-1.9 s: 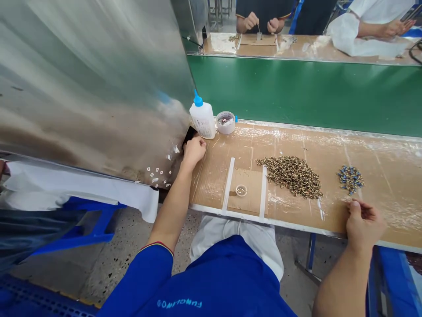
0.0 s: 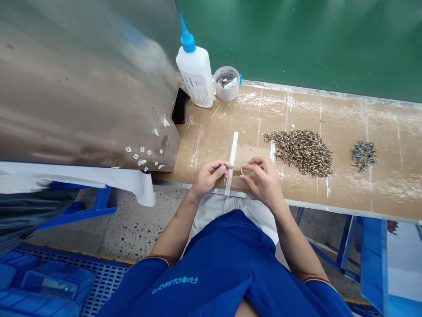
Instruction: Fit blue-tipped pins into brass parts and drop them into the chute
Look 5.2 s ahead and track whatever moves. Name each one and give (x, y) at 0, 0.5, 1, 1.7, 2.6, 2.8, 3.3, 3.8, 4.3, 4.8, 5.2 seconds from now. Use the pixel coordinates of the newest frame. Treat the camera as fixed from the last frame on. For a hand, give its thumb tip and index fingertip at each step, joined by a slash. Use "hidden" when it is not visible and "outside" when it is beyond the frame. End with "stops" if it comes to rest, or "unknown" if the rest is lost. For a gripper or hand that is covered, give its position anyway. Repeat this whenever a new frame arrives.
wooden toothpick: (241, 171) (251, 170) (242, 173) (248, 174) (252, 180) (252, 180) (252, 180) (254, 171) (247, 172) (248, 180) (248, 180)
blue-tipped pin: (232, 168) (233, 172) (235, 174) (240, 182) (244, 182) (244, 183) (244, 183) (245, 184) (243, 183) stops
left hand: (228, 167)/(232, 170) (231, 172)/(236, 173) (233, 176)/(239, 178) (237, 182)/(241, 186) (245, 183)/(244, 185) (246, 183)/(244, 185) (245, 184)/(246, 185) (242, 184)/(247, 187) (241, 184)/(246, 186) (242, 183)/(243, 187) (242, 183)/(242, 187)
right hand: (241, 174)/(240, 171) (252, 173)/(252, 172) (246, 165)/(244, 171) (250, 169)/(248, 175) (259, 178)/(257, 180) (257, 178)/(256, 180) (254, 179)/(251, 182) (259, 171)/(256, 174) (251, 170)/(248, 174) (255, 177)/(251, 179) (253, 177)/(249, 180)

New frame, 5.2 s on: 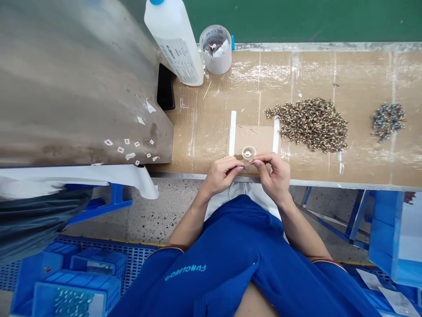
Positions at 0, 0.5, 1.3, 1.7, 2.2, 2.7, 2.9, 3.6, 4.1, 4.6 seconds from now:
wooden toothpick: (250, 164) (250, 164) (251, 154) hidden hidden hidden hidden hidden hidden hidden
small brass part: hidden hidden hidden hidden (301, 146) (261, 168) (256, 168) (249, 167) stops
right hand: (255, 159)/(251, 164) (253, 160)/(250, 165) (255, 154)/(252, 152) (305, 141)/(302, 144) (301, 145)/(301, 149) (263, 167)/(263, 167) (258, 168)/(256, 167) (249, 170)/(248, 170) (248, 169)/(248, 172) (248, 170)/(248, 173)

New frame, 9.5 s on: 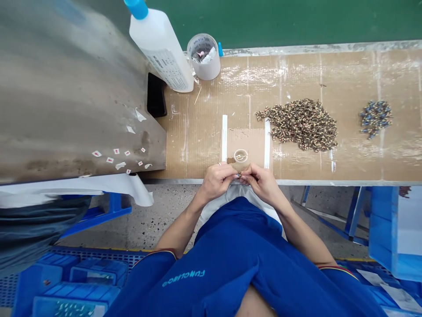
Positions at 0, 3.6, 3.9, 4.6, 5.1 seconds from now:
left hand: (238, 174)/(237, 180) (125, 208)/(135, 206) (202, 167)/(207, 171) (233, 171)/(238, 175) (232, 171)/(237, 170)
right hand: (241, 175)/(243, 180) (384, 93)/(366, 103) (379, 133)/(365, 137) (246, 158)/(249, 147) (236, 154)/(237, 160)

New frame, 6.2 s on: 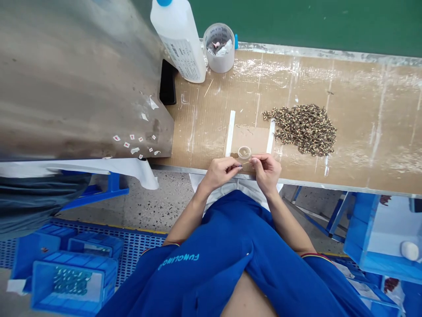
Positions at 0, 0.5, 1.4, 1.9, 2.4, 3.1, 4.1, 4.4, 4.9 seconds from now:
wooden toothpick: (247, 163) (245, 163) (246, 153) (249, 155) (242, 164) (247, 160) hidden hidden hidden
small brass part: hidden hidden hidden hidden hidden hidden (276, 134) (277, 139) (246, 166)
right hand: (253, 158)/(250, 159) (249, 160)/(248, 161) (250, 150)/(249, 154) (254, 153)/(252, 157) (246, 160)/(245, 163) (251, 157)/(249, 161) (277, 134)/(278, 138) (277, 141)/(278, 144) (247, 166)/(247, 165)

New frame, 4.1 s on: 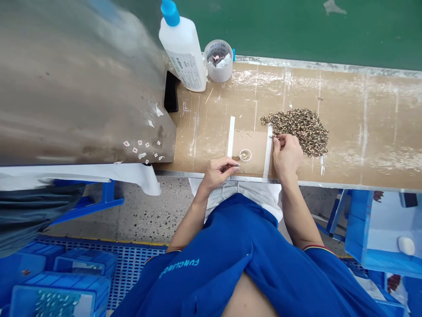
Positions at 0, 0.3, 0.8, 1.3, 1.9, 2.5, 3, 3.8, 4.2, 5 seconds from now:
blue-tipped pin: (238, 166) (238, 167) (244, 170) (243, 170) (240, 172) (243, 171) (242, 169) (240, 170) (276, 160) hidden
small brass part: (274, 137) (275, 141) (248, 167) (246, 169) (242, 172) (245, 170) (245, 168) (243, 169) (280, 159) hidden
left hand: (240, 168)/(239, 169) (240, 168)/(239, 170) (245, 172)/(241, 175) (245, 171)/(241, 175) (241, 172)/(238, 178) (243, 171)/(242, 174) (243, 168)/(241, 174) (242, 169)/(239, 175) (239, 168)/(239, 168) (274, 115)/(268, 123)
right hand: (275, 137)/(275, 140) (275, 143)/(276, 146) (249, 168)/(248, 168) (245, 170)/(244, 171) (243, 173)/(246, 177) (244, 170)/(245, 173) (244, 169)/(245, 172) (243, 169)/(244, 172) (280, 160)/(278, 162) (346, 134)/(341, 124)

